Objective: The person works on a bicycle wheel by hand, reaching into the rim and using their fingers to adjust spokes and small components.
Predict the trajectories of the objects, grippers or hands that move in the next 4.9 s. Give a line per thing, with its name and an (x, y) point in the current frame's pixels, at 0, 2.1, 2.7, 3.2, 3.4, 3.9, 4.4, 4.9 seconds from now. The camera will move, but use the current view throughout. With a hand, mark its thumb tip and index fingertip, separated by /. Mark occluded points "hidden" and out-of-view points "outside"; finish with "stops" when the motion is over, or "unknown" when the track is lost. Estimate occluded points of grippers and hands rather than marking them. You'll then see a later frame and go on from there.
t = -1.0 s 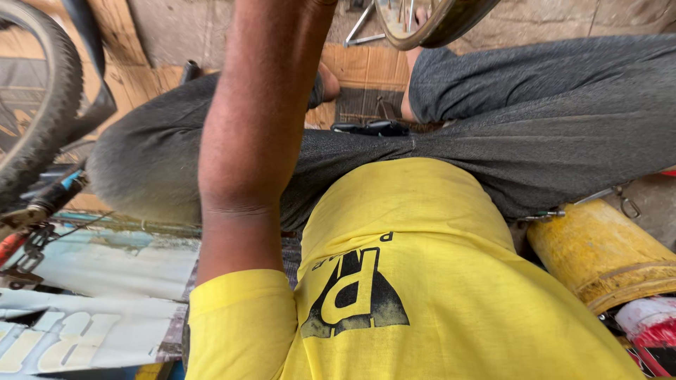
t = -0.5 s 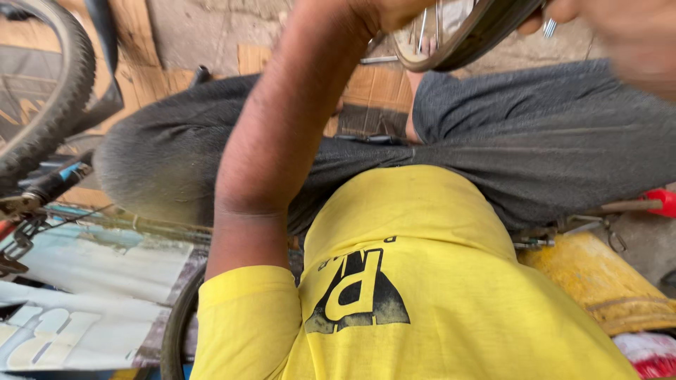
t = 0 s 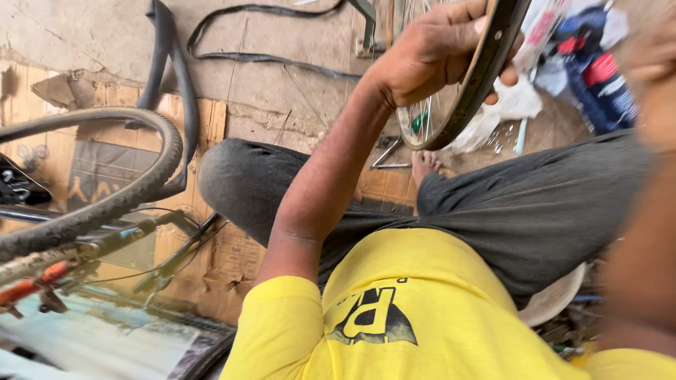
bare spoked bicycle wheel with dark rim: (465, 63) (470, 57) (405, 72) (380, 79) (379, 80) (377, 77) (444, 78) (512, 67)
left hand: (494, 15)/(527, 4) (475, 53)/(456, 65) (493, 59)/(477, 73) (418, 104)/(416, 109) (422, 115)/(416, 114) (428, 121)/(418, 112) (455, 114)/(455, 104) (508, 79)/(517, 80)

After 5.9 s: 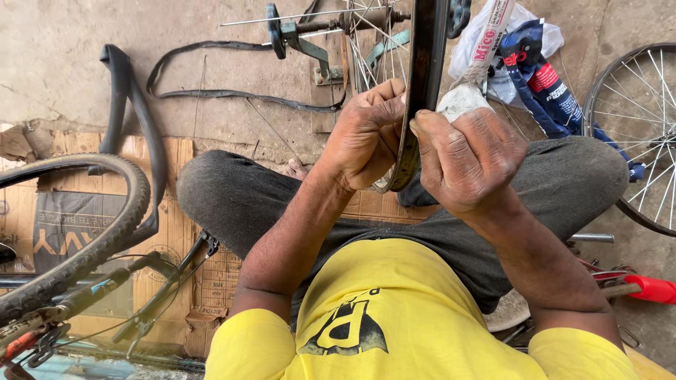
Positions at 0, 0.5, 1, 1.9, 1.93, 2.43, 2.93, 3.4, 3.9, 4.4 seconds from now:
bare spoked bicycle wheel with dark rim: (407, 74) (407, 77) (406, 80) (417, 77) (418, 77) (419, 82) (414, 77) (420, 77) (420, 84) (400, 77)
left hand: (405, 94)/(412, 96) (406, 93)/(416, 93) (407, 89)/(412, 94) (425, 90)/(441, 101) (426, 91)/(438, 105) (427, 90)/(441, 111) (423, 100)/(441, 115) (429, 112)/(450, 120) (432, 104)/(453, 111) (403, 132)/(402, 104)
right hand: (414, 121)/(424, 115) (413, 122)/(429, 115) (418, 115)/(420, 111) (431, 105)/(434, 107) (428, 107)/(431, 107) (508, 68)/(504, 58) (446, 97)/(441, 86) (445, 80)/(446, 74) (439, 75)/(439, 74) unknown

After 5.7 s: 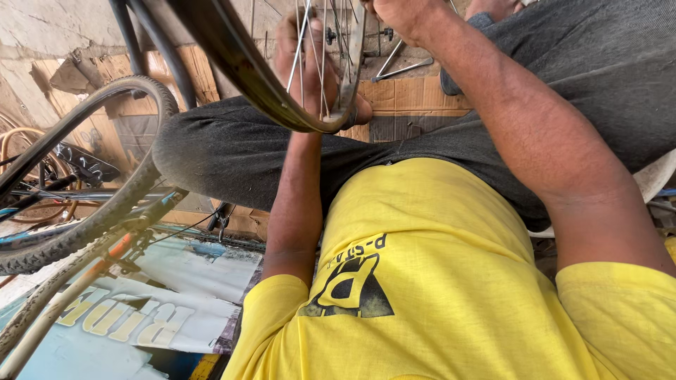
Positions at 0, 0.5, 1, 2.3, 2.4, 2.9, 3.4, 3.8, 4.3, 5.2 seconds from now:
bare spoked bicycle wheel with dark rim: (285, 53) (278, 63) (259, 69) (206, 124) (198, 122) (199, 91) (204, 91) (210, 88) (216, 69) (204, 73)
left hand: (313, 18)/(313, 11) (350, 65)/(350, 72) (253, 95)/(263, 56) (173, 97)/(212, 102) (171, 99)/(210, 108) (194, 83)/(236, 111) (196, 110)/(242, 89) (208, 108)/(260, 99) (218, 99)/(251, 82) (204, 110)/(265, 115)
right hand: (351, 5)/(367, 26) (373, 3)/(383, 23) outside (175, 158)/(178, 182) (133, 179)/(149, 205) (162, 177)/(155, 203) (221, 127)/(221, 139) (217, 157)/(215, 145) (207, 176)/(215, 190) outside

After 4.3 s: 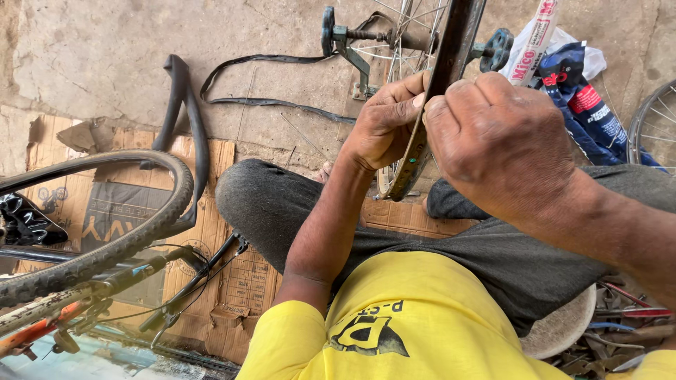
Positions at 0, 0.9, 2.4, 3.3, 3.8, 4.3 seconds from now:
bare spoked bicycle wheel with dark rim: (428, 79) (424, 77) (424, 50) (380, 124) (340, 128) (339, 133)
left hand: (418, 95)/(442, 93) (412, 97)/(438, 115) (416, 105)/(436, 125) (387, 152)/(387, 142) (321, 60)/(316, 59) (325, 65)/(317, 70)
right hand: (444, 115)/(456, 120) (513, 85)/(515, 93) (461, 118)/(459, 114) (432, 115)/(430, 117) (411, 128)/(407, 124) (379, 170)/(377, 170)

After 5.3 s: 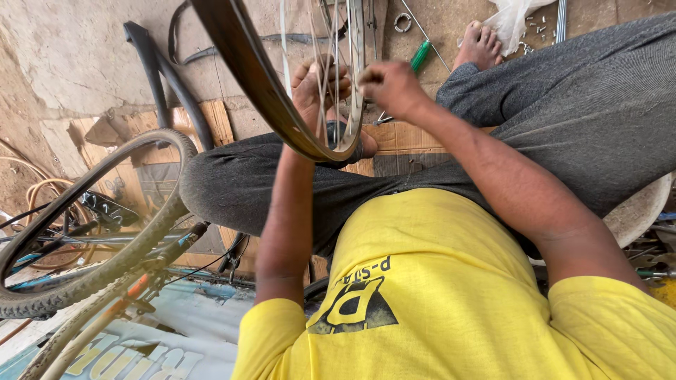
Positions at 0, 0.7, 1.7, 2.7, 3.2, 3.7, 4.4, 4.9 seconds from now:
bare spoked bicycle wheel with dark rim: (296, 69) (307, 65) (326, 74) (324, 82) (312, 95) (301, 99) (311, 99) (317, 100)
left hand: (320, 65)/(332, 62) (342, 48)/(345, 42) (335, 36)/outside (343, 28)/(363, 19) (357, 101)/(344, 82) (356, 115)/(361, 122) (352, 104)/(353, 101) (345, 116)/(358, 123)
right hand: (361, 89)/(363, 90) (347, 50)/(354, 29) (352, 58)/(364, 27) (370, 58)/(388, 70) (359, 82)/(366, 79) (382, 58)/(391, 57) (388, 56)/(380, 56) (404, 28)/(400, 42)

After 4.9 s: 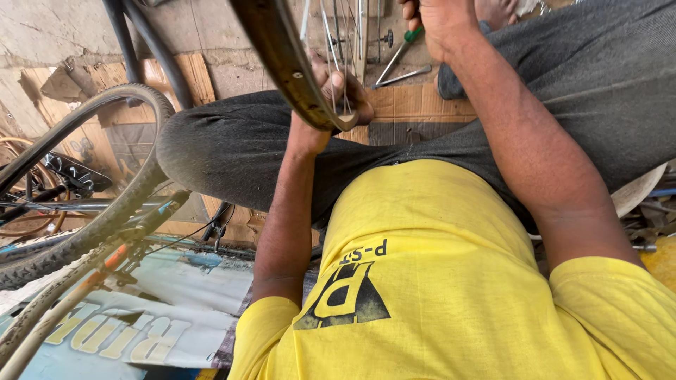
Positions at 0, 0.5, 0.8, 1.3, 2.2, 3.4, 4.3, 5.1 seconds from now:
bare spoked bicycle wheel with dark rim: (306, 55) (336, 43) (323, 37) (301, 41) (311, 25) (306, 24) (291, 27) (292, 18)
left hand: (338, 76)/(352, 85) (316, 77)/(340, 55) (293, 19)/outside outside outside outside outside (275, 7)/(346, 2)
right hand: outside outside (456, 15)/(448, 3) (306, 48)/(313, 53) (298, 71)/(307, 80) (263, 43)/(275, 39) (353, 65)/(342, 5) (429, 37)/(426, 34)

